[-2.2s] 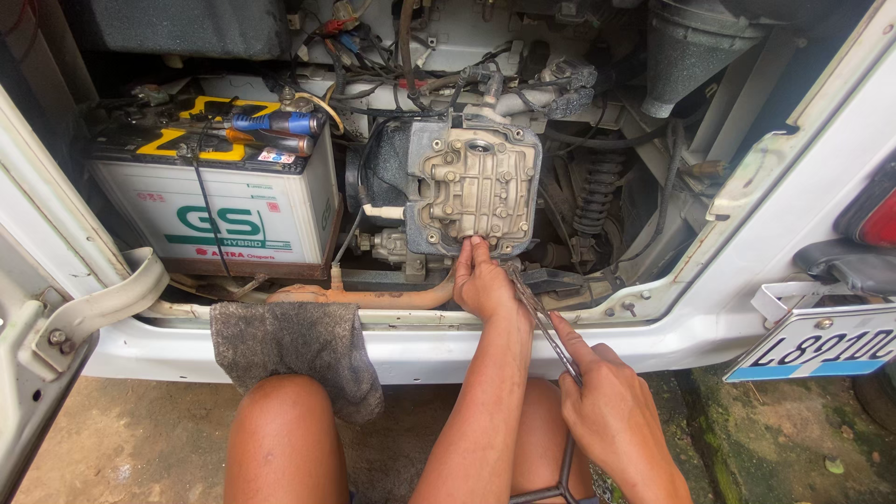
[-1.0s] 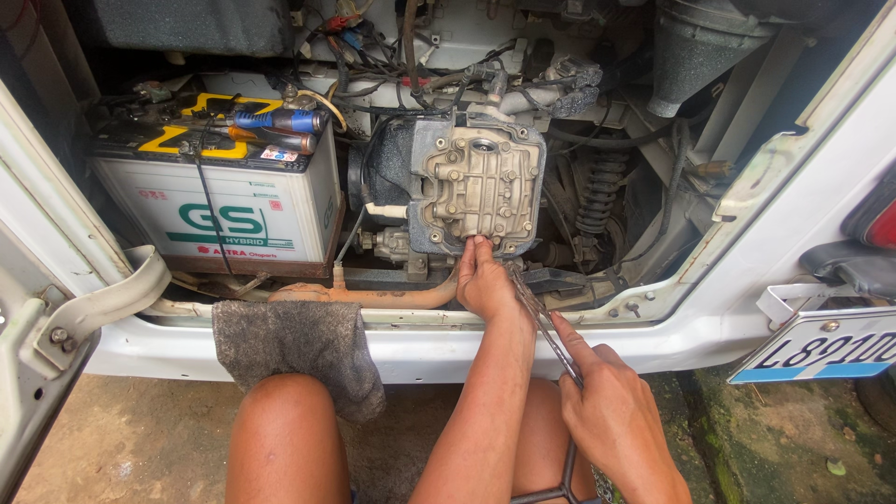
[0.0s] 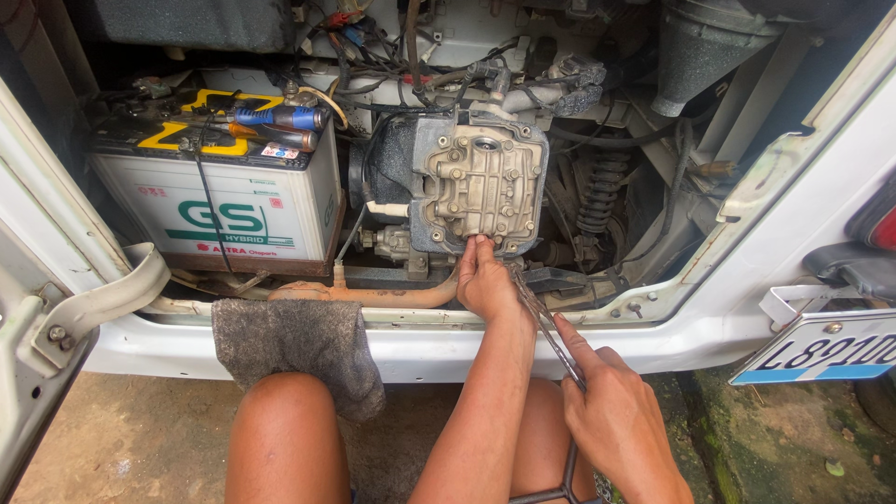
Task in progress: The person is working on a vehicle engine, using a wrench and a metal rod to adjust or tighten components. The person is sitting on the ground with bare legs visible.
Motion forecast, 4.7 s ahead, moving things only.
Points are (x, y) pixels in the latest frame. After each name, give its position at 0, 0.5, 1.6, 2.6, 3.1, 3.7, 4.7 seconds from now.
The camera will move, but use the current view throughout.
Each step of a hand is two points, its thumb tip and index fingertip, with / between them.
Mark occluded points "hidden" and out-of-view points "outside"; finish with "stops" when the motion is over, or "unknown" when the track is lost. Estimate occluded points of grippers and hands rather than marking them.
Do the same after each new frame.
metal slip-joint pliers: (553, 335) (550, 335) (526, 273) (524, 275) (528, 278) (597, 340) (585, 348)
left hand: (479, 239)/(479, 233) (477, 239)/(477, 234) (463, 247)/(476, 235) (461, 245)/(473, 236) (452, 249)/(471, 236) (478, 237)/(476, 230) (478, 238)/(478, 232)
right hand: (571, 382)/(560, 309) (570, 384)/(559, 310) (560, 285)/(529, 240) (562, 283)/(531, 239) (570, 293)/(530, 244) (642, 400)/(624, 321) (626, 407)/(612, 325)

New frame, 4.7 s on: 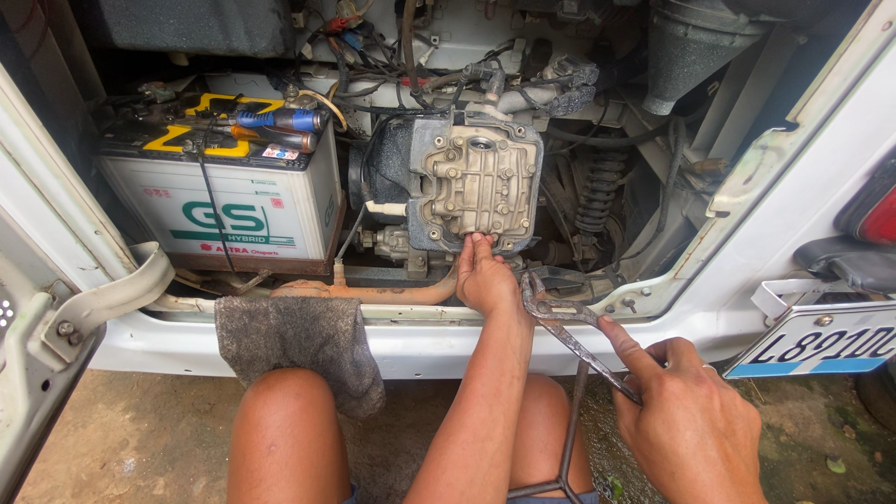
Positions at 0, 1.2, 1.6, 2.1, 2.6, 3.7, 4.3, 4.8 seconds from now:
metal slip-joint pliers: (580, 339) (562, 327) (533, 297) (527, 280) (526, 276) (578, 310) (582, 323) (583, 328)
left hand: (476, 234)/(477, 229) (473, 245)/(472, 234) (469, 241)/(477, 235) (458, 245)/(470, 235) (457, 244)/(469, 235) (473, 235)/(474, 229) stops
right hand: (620, 395)/(606, 316) (589, 370)/(580, 299) (552, 327)/(542, 270) (560, 302)/(534, 255) (559, 283)/(529, 245) (612, 355)/(594, 284) (618, 372)/(602, 300) (617, 374)/(605, 305)

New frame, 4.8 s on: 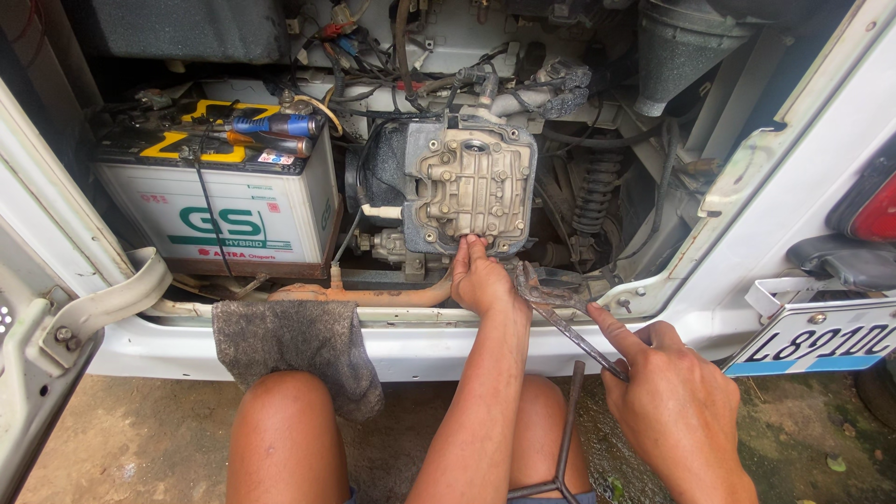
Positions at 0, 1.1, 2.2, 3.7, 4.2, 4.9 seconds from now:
metal slip-joint pliers: (574, 328) (576, 337) (575, 353) (576, 358) (577, 363) (333, 328)
left hand: (470, 237)/(469, 232) (461, 231)/(468, 239) (470, 235)/(469, 228) (469, 237)/(469, 231) (469, 238)/(468, 232) (295, 285)/(329, 276)
right hand: (607, 372)/(595, 305) (607, 387)/(598, 316) (608, 407)/(600, 331) (603, 413)/(601, 337) (606, 418)/(605, 346) (479, 246)/(474, 241)

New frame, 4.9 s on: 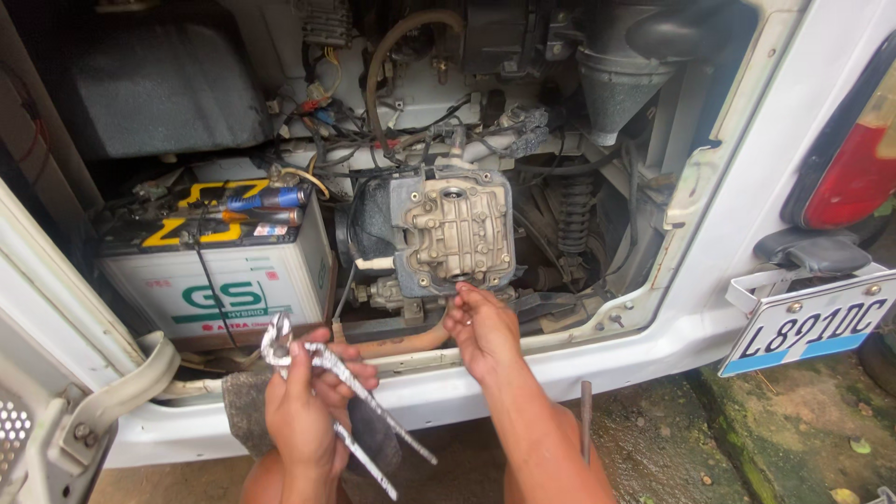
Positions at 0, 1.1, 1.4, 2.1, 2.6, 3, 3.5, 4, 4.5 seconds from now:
metal slip-joint pliers: (333, 385) (323, 407) (328, 402) (327, 400) (200, 312) (324, 320) (484, 361) (455, 357) (409, 369)
left hand: (293, 349)/(324, 335) (285, 369)/(317, 356) (292, 365)/(325, 353) (288, 364)/(323, 349) (231, 324)/(246, 309) (324, 286)/(344, 290) (437, 307)/(433, 297) (434, 310)/(452, 318) (390, 318)/(401, 335)
right hand: (462, 286)/(457, 282) (451, 277)/(453, 273) (450, 277)/(452, 274) (451, 276)/(453, 273) (448, 273)/(446, 271) (372, 420)/(388, 348) (480, 372)/(465, 351) (456, 379)/(447, 375) (482, 397)/(481, 384)

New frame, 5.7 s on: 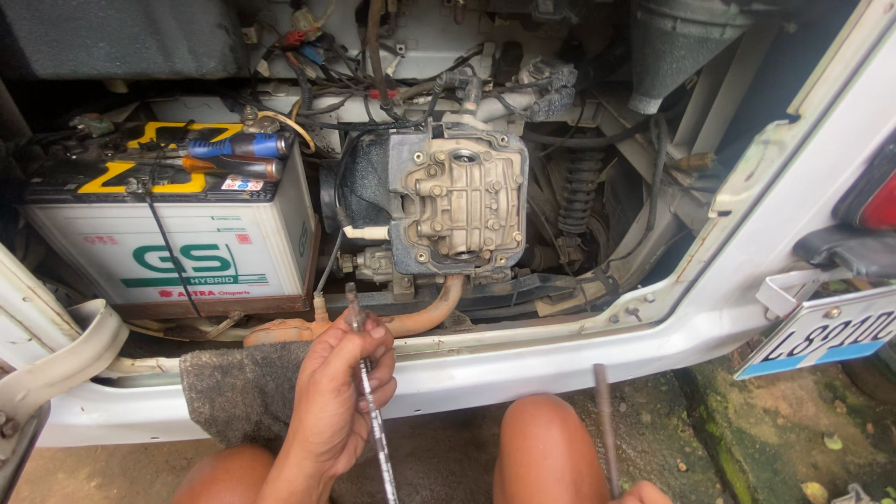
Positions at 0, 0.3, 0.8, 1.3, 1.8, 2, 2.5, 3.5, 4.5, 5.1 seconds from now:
Y-shaped socket wrench: (612, 469) (570, 422) (491, 355) (484, 346) (498, 355) (497, 352) (487, 353) (547, 410) (556, 429) (561, 432)
left hand: (377, 331)/(374, 333) (372, 327)/(365, 325) (363, 322)/(363, 320) (372, 323)/(371, 320) (376, 308)/(380, 307) (374, 305)/(379, 304) (363, 301)/(369, 301) (361, 300)/(366, 300) (377, 298)/(383, 298) (353, 289)/(374, 289)
right hand: (612, 487)/(621, 469) (558, 418)/(565, 386) (498, 364)/(485, 311) (492, 355)/(471, 308) (490, 351)/(480, 300) (497, 352)/(483, 299) (471, 332)/(479, 298) (532, 393)/(525, 372) (545, 423)/(543, 380) (452, 258)/(453, 250)

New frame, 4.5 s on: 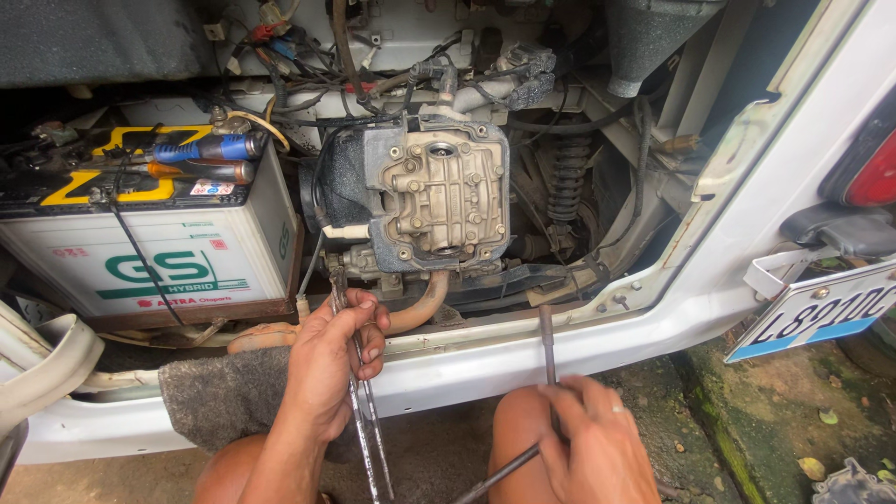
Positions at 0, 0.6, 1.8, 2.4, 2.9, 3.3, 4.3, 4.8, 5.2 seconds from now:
metal slip-joint pliers: (357, 378) (342, 386) (341, 383) (341, 383) (342, 381) (344, 380) (496, 403) (548, 392) (549, 382)
left hand: (364, 304)/(371, 303) (339, 296)/(362, 294) (337, 292)/(354, 290) (336, 291)/(353, 289) (337, 289)/(356, 287) (338, 289)/(357, 287) (444, 303)/(488, 319) (446, 270)/(445, 260) (450, 258)/(450, 249)
right hand: (544, 427)/(541, 382) (445, 258)/(446, 250) (445, 251)/(445, 247) (444, 252)/(445, 248) (444, 252)/(445, 247) (444, 251)/(445, 246) (518, 438)/(521, 357) (562, 474)/(562, 391) (551, 480)/(557, 392)

